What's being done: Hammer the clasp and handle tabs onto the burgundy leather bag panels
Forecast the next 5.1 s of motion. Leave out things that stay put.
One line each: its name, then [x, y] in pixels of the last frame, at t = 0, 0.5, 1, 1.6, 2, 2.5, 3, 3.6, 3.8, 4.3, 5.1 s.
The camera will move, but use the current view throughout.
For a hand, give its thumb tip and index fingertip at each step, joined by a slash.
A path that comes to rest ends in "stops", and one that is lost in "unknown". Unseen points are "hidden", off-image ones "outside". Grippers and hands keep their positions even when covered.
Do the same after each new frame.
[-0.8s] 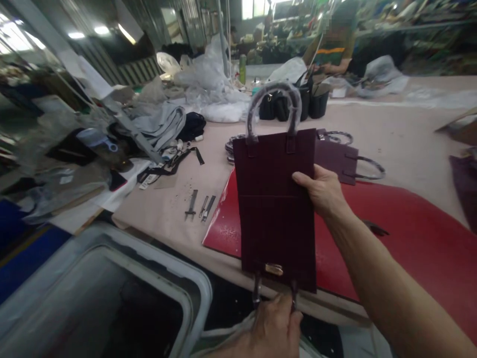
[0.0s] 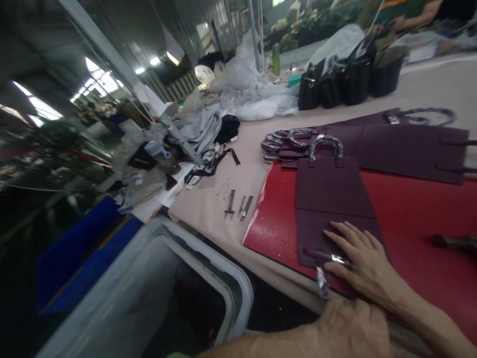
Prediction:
claw hammer with red and black handle: [461, 244] [461, 244] [461, 244] [461, 244] [461, 244] [461, 244] [461, 244] [461, 244] [461, 244] outside outside
metal punch with pale shank: [230, 205] [230, 199] [227, 200] [280, 242] [283, 248] [281, 242] [290, 246] [289, 237] [292, 243] [300, 247] [307, 247]
left hand: [400, 354]/[382, 328] [235, 205]/[230, 211] [237, 206]/[230, 207] [296, 247]/[296, 242] [300, 251]/[299, 244] [298, 247]/[297, 242] [303, 250]/[305, 245] [305, 246]/[307, 245] [307, 249]/[309, 248] [311, 253]/[314, 251] [311, 254]/[318, 251]
right hand: [325, 259]/[324, 233] [325, 258]/[324, 234] [323, 261]/[324, 236] [323, 259]/[325, 237] [323, 259]/[325, 238] [327, 259]/[328, 243] [327, 258]/[327, 243] [327, 258]/[328, 243] [350, 256]/[347, 243] outside outside

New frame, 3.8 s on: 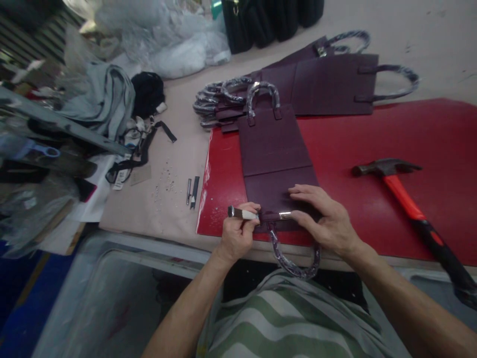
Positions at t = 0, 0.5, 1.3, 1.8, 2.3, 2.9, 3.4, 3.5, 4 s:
claw hammer with red and black handle: [412, 211] [411, 204] [446, 224] [385, 243] [336, 258] [406, 204] [413, 212] stops
metal punch with pale shank: [244, 214] [253, 217] [259, 217] [261, 214] [262, 219] [259, 220] [239, 212] [230, 207] [294, 198]
left hand: [256, 217]/[258, 215] [260, 219]/[263, 217] [261, 220]/[266, 215] [263, 221]/[268, 216] [262, 220]/[268, 217] [262, 222]/[269, 217] [251, 214]/[254, 209] [245, 211]/[248, 207] [308, 207]/[309, 201]
right hand: [293, 210]/[290, 198] [396, 206]/[415, 205] [411, 221]/[410, 243] unknown

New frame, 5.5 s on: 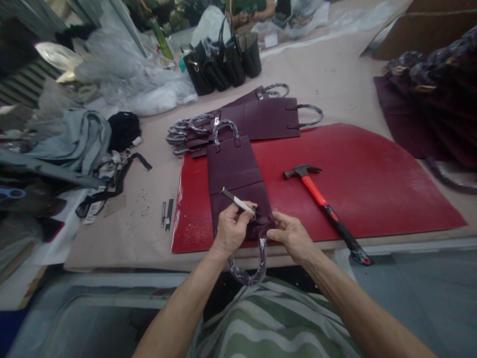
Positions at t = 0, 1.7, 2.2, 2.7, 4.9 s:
claw hammer with red and black handle: [320, 201] [317, 201] [343, 236] [318, 258] hidden
metal punch with pale shank: [238, 202] [265, 207] [268, 211] [271, 210] hidden
left hand: [252, 210]/[255, 206] [264, 224]/[269, 221] [264, 225]/[268, 223] [266, 227]/[274, 222] unknown
right hand: [266, 235]/[259, 217] [311, 207]/[314, 209] [373, 260]/[385, 264] [325, 269]/[334, 279] unknown

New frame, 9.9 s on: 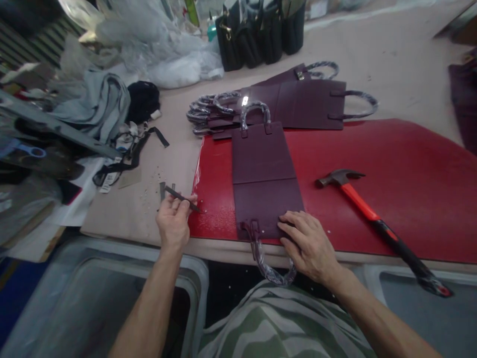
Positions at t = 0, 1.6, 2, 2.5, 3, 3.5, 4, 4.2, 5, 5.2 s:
claw hammer with red and black handle: [367, 211] [367, 211] [367, 211] [369, 223] [475, 276] [346, 275] [361, 214] stops
dark flat metal punch: [181, 197] [257, 223] [261, 223] [266, 221] [269, 220] [267, 222] [266, 221] [267, 229] [258, 223] [263, 230]
left hand: [190, 200]/[181, 194] [261, 225]/[266, 221] [263, 225]/[270, 221] [267, 225]/[272, 221] [269, 226]/[273, 222] [268, 226]/[273, 222] [268, 227]/[273, 222] [269, 230]/[274, 225] [263, 226]/[267, 222] [265, 231]/[272, 227]
right hand: [285, 237]/[278, 227] [286, 238]/[278, 227] [289, 238]/[281, 227] [363, 222]/[369, 227] [391, 259]/[388, 269] [356, 268]/[366, 274] [334, 218]/[337, 212] [305, 220]/[305, 211] [291, 232]/[294, 215] [291, 229]/[294, 215]

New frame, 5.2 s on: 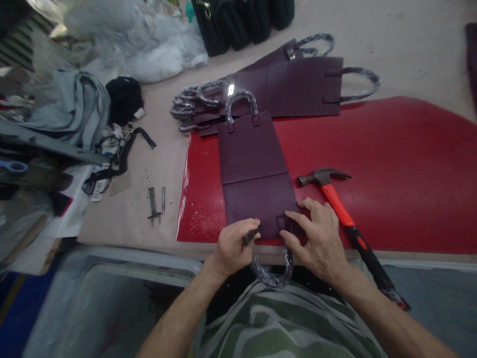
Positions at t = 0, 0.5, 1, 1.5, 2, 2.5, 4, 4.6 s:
claw hammer with red and black handle: [344, 219] [344, 219] [344, 219] [356, 232] hidden [379, 320] [331, 187] [331, 187]
dark flat metal punch: [250, 235] [250, 225] [261, 224] [266, 222] [268, 217] [268, 220] [136, 195] [143, 199]
left hand: [255, 234]/[261, 230] [257, 226]/[262, 222] [263, 226]/[269, 221] [265, 227]/[271, 222] [265, 227]/[271, 221] [265, 227]/[272, 220] [144, 202]/[145, 202] [169, 196]/[166, 196]
right hand: [284, 229]/[286, 213] [284, 228]/[287, 213] [284, 229]/[287, 213] [349, 234]/[354, 235] [397, 285]/[394, 287] [397, 306]/[405, 315] [274, 226]/[272, 210] [271, 225]/[270, 208]

